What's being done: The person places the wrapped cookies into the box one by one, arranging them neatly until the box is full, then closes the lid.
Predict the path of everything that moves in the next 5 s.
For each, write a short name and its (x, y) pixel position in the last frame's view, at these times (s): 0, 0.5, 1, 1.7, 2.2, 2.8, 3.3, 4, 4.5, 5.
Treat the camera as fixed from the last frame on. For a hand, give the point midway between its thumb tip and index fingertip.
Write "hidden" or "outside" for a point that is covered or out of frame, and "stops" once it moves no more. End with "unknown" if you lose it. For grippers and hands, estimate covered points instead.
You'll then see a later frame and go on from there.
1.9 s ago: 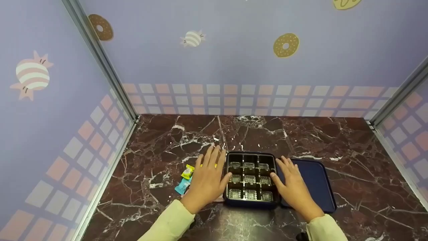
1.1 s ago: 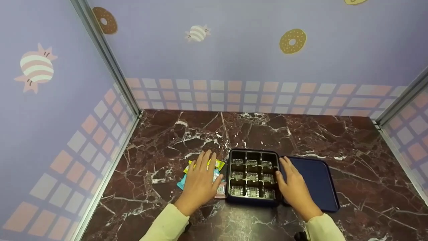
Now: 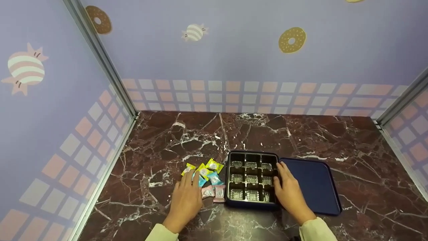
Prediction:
pink wrapped cookie: hidden (193, 192) (193, 192) (193, 192) (193, 192) (192, 192) (190, 191) (196, 189) (202, 186) (209, 180)
left hand: (198, 176) (192, 181) (188, 187) (189, 191) (189, 191) (188, 189) (187, 189) (192, 186) (198, 184) (206, 178)

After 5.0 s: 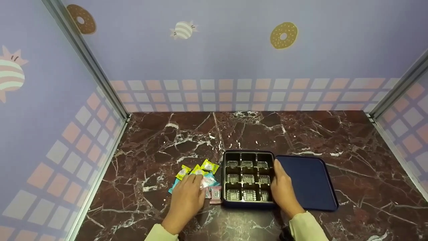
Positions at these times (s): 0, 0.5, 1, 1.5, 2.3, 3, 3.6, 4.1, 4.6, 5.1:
pink wrapped cookie: (204, 182) (206, 180) (208, 178) (210, 176) (215, 174) (220, 173) (224, 174) (227, 174) (231, 175) (234, 175)
left hand: (201, 180) (202, 177) (204, 174) (206, 172) (210, 171) (215, 170) (220, 170) (222, 170) (225, 171) (228, 171)

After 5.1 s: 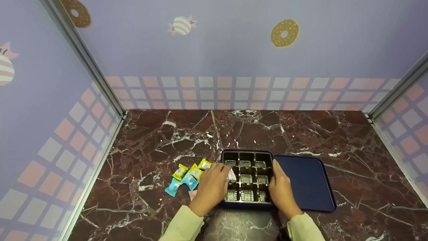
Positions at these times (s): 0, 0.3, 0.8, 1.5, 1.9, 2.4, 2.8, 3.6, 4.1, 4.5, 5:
left hand: (226, 171) (228, 171) (228, 171) (232, 170) (232, 171) (229, 172) (226, 173) (221, 175) (218, 174) (216, 177) (213, 181)

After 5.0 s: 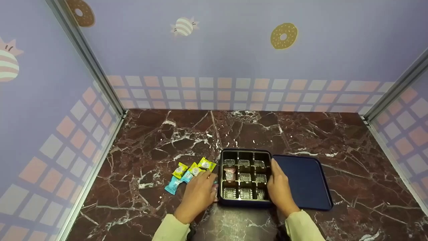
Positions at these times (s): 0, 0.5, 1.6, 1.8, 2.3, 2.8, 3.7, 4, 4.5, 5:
pink wrapped cookie: (215, 193) (215, 193) (215, 193) (215, 193) (214, 192) (214, 192) (213, 191) (213, 189) (212, 186) (212, 184)
left hand: (213, 179) (210, 185) (212, 189) (213, 190) (212, 190) (211, 188) (212, 187) (213, 186) (211, 181) (210, 177)

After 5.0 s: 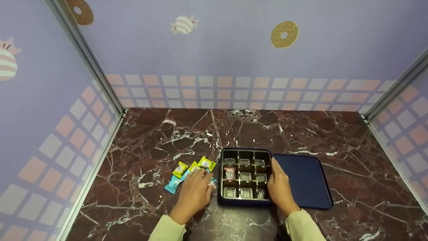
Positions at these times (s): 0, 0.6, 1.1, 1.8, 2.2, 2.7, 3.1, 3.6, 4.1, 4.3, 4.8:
pink wrapped cookie: (212, 183) (214, 181) (217, 180) (221, 177) (225, 176) (229, 176) (232, 177) (236, 176) (239, 176) (240, 175) (244, 176)
left hand: (211, 176) (213, 176) (216, 174) (221, 172) (225, 172) (229, 172) (232, 172) (235, 170) (237, 169) (239, 170) (242, 174)

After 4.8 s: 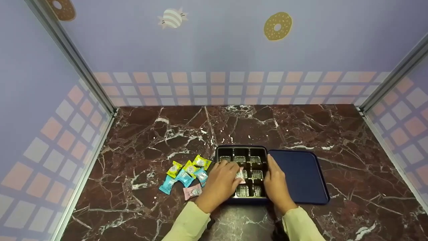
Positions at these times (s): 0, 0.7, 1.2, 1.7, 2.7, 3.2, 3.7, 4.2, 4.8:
left hand: (238, 172) (239, 171) (239, 174) (235, 173) (222, 172) (219, 173) (213, 177) (207, 180) (198, 185)

